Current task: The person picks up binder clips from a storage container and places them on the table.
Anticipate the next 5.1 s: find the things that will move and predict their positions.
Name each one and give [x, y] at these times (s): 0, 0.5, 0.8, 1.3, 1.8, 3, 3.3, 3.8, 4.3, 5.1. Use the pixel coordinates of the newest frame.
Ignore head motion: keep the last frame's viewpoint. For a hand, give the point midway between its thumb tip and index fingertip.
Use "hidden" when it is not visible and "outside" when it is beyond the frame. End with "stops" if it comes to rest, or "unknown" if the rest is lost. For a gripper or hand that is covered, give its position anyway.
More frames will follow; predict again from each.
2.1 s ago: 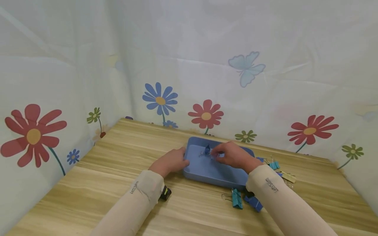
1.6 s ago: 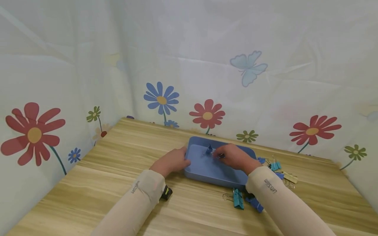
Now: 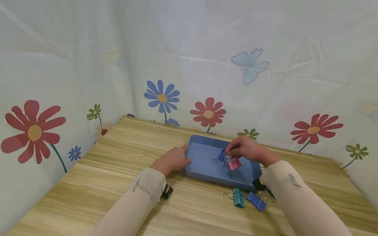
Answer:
pink binder clip: [234, 164] [233, 160] [232, 163] [225, 175] [218, 190] [216, 197] stops
right hand: [229, 152] [231, 151] [230, 155] [225, 165] [217, 178] [217, 185] [218, 184] [223, 173] [229, 164] [225, 163]

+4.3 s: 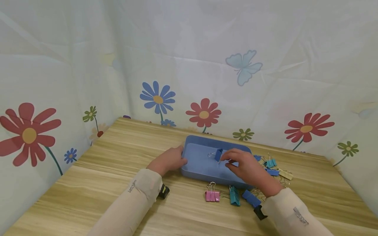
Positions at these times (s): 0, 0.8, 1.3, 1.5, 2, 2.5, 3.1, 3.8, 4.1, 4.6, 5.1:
blue binder clip: [219, 155] [219, 154] [218, 154] [218, 154] [219, 157] [222, 159] [233, 164] [252, 178] [265, 188] [275, 201] [277, 207]
right hand: [225, 163] [221, 162] [219, 163] [219, 164] [221, 164] [225, 158] [238, 160] [258, 175] [270, 184] [278, 200] [277, 207]

